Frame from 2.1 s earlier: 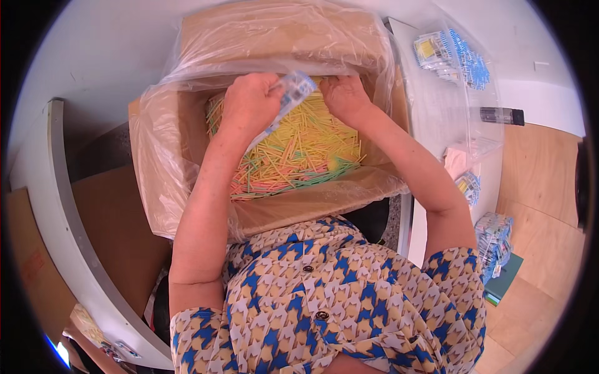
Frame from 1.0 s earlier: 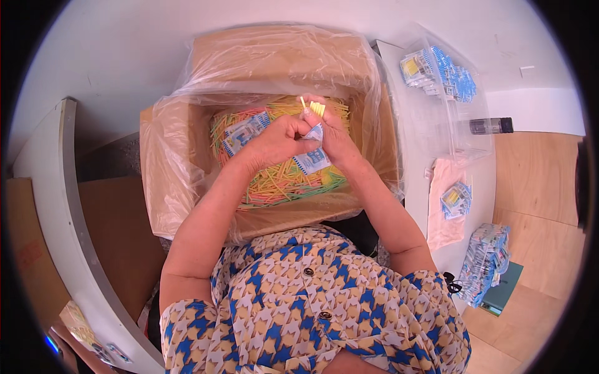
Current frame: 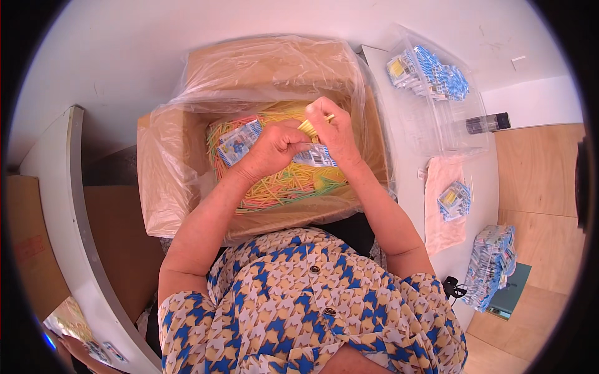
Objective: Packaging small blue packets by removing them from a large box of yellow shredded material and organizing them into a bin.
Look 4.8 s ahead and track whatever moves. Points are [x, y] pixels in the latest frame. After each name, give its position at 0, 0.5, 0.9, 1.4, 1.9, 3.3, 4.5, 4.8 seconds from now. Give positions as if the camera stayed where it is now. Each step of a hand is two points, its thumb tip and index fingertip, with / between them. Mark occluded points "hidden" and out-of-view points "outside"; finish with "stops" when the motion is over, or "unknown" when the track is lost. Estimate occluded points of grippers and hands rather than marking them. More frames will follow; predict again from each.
blue and white packet: [316, 155] [316, 174] [312, 164] [314, 162] [315, 151] [334, 166] [457, 198] [457, 198]
blue and white packet: hidden hidden hidden hidden hidden hidden [233, 137] [244, 127]
bunch of yellow sticks: [314, 126] [320, 135] [326, 133] [319, 131] [345, 143] [318, 163] hidden hidden
left hand: [307, 149]/[306, 145] [311, 168]/[314, 166] [313, 160]/[317, 156] [313, 154]/[316, 154] [308, 155]/[313, 152] [313, 158]/[319, 155] [224, 129]/[220, 121] [234, 122]/[235, 121]
right hand: [304, 110]/[315, 121] [319, 111]/[328, 125] [321, 119]/[329, 125] [315, 119]/[322, 123] [336, 121]/[344, 128] [350, 150]/[349, 147] [467, 185]/[480, 184] [346, 148]/[343, 144]

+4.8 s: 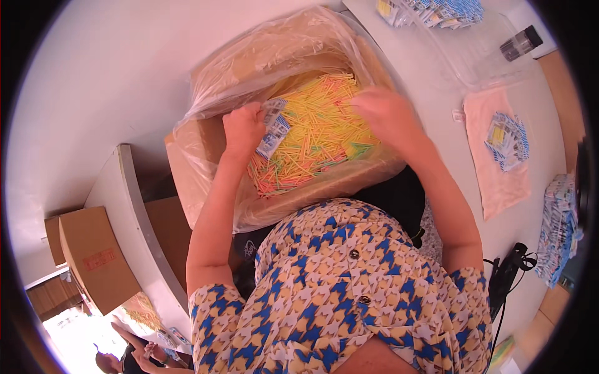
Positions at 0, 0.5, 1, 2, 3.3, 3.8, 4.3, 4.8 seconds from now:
blue and white packet: [271, 116] [272, 99] [323, 131] [339, 128] [330, 129] [329, 117] [333, 113] [330, 106]
bunch of yellow sticks: hidden hidden hidden [325, 87] [351, 73] [351, 70] [336, 90] [327, 94]
left hand: [260, 114]/[261, 113] [265, 94]/[271, 95] [314, 124]/[310, 118] [327, 124]/[331, 123] [320, 124]/[330, 123] [320, 118]/[326, 115] [324, 123]/[330, 115] [312, 111]/[323, 109]
right hand: [368, 108]/[363, 104] [328, 103]/[328, 101] [335, 104]/[335, 98] [307, 89]/[321, 89] [335, 54]/[345, 63] [332, 53]/[343, 62] [316, 83]/[330, 84] [339, 51]/[330, 69]

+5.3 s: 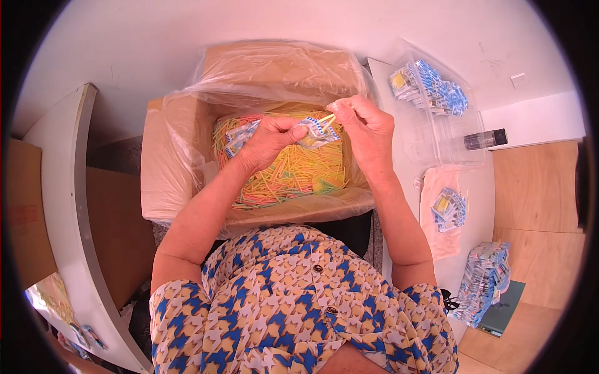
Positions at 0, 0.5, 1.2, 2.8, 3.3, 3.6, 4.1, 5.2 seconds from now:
blue and white packet: [317, 134] [318, 138] [451, 192] [440, 201] stops
blue and white packet: hidden hidden hidden [282, 137] [293, 119] [300, 117] [305, 113] [322, 181]
bunch of yellow sticks: [320, 129] [316, 139] [450, 194] hidden hidden hidden hidden hidden
left hand: [306, 130]/[313, 131] [306, 136]/[311, 139] [285, 136]/[285, 137] [286, 127]/[290, 116] [293, 119]/[298, 116] [299, 117]/[304, 114] [302, 114]/[307, 111] [319, 175]/[325, 171]
right hand: [337, 106]/[333, 110] [329, 117]/[329, 123] [456, 190]/[461, 183] [299, 130]/[302, 121] [334, 175]/[333, 171] [332, 184]/[334, 175] [335, 181]/[334, 176] [324, 152]/[317, 143]

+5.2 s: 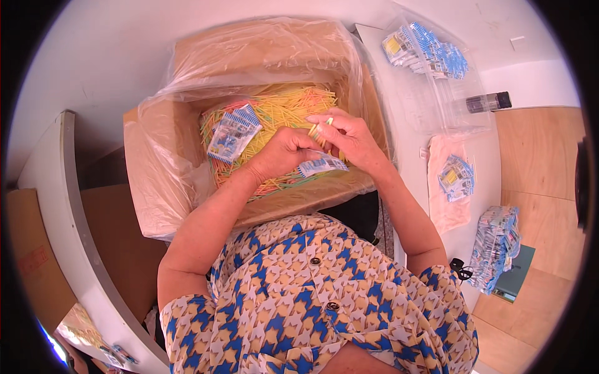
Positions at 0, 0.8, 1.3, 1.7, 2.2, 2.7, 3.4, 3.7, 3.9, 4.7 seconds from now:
blue and white packet: [321, 165] [317, 162] [314, 148] [310, 137] [312, 158] [309, 131] [315, 134] [315, 128] [318, 131] [317, 126]
bunch of yellow sticks: [320, 132] [325, 124] [338, 131] [350, 137] [325, 124] [351, 122] [338, 127] [343, 127] [339, 123] [333, 116]
left hand: [317, 157]/[323, 153] [318, 153]/[323, 148] [310, 149]/[316, 147] [302, 130]/[306, 132] [309, 159]/[316, 157] [301, 127]/[303, 127] [304, 135]/[310, 129] [303, 131]/[308, 123] [306, 134]/[311, 125] [305, 129]/[309, 121]
right hand: [318, 133]/[310, 123] [305, 122]/[315, 125] [327, 159]/[332, 157] [338, 114]/[342, 123] [302, 132]/[312, 131] [346, 101]/[353, 110] [329, 108]/[339, 117] [332, 105]/[341, 115] [329, 107]/[339, 115] [322, 99]/[337, 104]

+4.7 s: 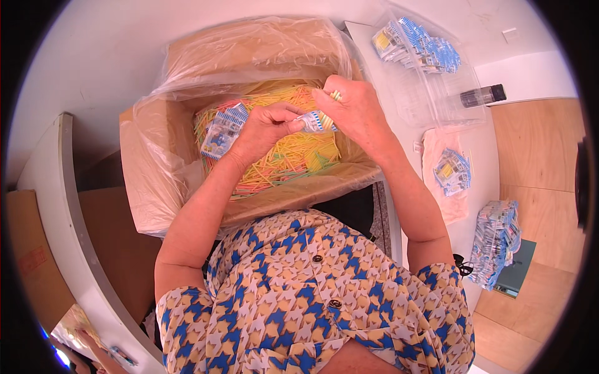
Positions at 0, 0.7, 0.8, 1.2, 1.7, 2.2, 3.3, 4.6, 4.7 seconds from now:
blue and white packet: [314, 122] [303, 122] [295, 117] [281, 88] [284, 86] [291, 97] [304, 107] [299, 156] [299, 156]
bunch of yellow sticks: [329, 112] [301, 128] [294, 125] [281, 97] [283, 95] [288, 105] hidden hidden hidden
few yellow sticks: hidden hidden hidden hidden hidden [339, 81] [316, 86] hidden hidden
left hand: [301, 126]/[305, 118] [292, 122]/[298, 121] [287, 119]/[293, 118] [267, 91]/[274, 88] [270, 87]/[276, 85] [279, 97]/[286, 95] [288, 104]/[296, 103] [284, 141]/[283, 140] [284, 149]/[282, 142]
right hand: [318, 95]/[333, 99] [308, 122]/[313, 101] [316, 115]/[316, 100] [300, 131]/[300, 129] [296, 134]/[296, 133] [340, 85]/[338, 84] [317, 89]/[319, 83] [337, 111]/[336, 107] [343, 124]/[343, 120]

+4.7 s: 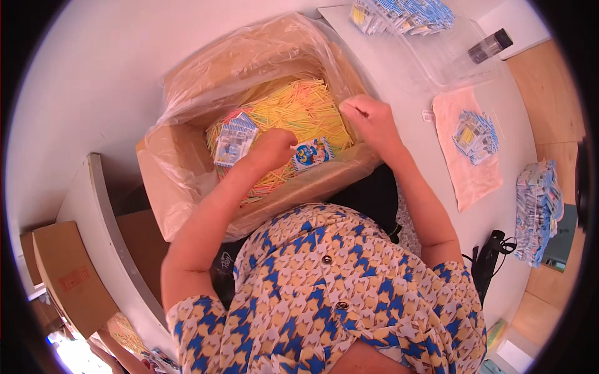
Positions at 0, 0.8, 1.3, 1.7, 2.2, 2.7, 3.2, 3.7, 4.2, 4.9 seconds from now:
blue and white packet: [312, 153] [312, 150] [283, 120] [250, 110] [253, 101] [240, 94] [277, 117] [296, 134] stops
left hand: [296, 147]/[294, 140] [310, 156]/[311, 145] [288, 124]/[290, 110] [258, 108]/[258, 99] [259, 99]/[258, 87] [245, 96]/[243, 82] [274, 120]/[279, 110] [296, 140]/[302, 133] [293, 135]/[298, 126] [295, 134]/[297, 126]
right hand: [344, 111]/[345, 107] [344, 119]/[344, 115] [298, 132]/[293, 124] [301, 137]/[301, 133] [294, 145]/[290, 146] [288, 148]/[287, 147] [321, 116]/[319, 113] [307, 128]/[298, 123] [296, 113]/[295, 115] [291, 111]/[287, 105]

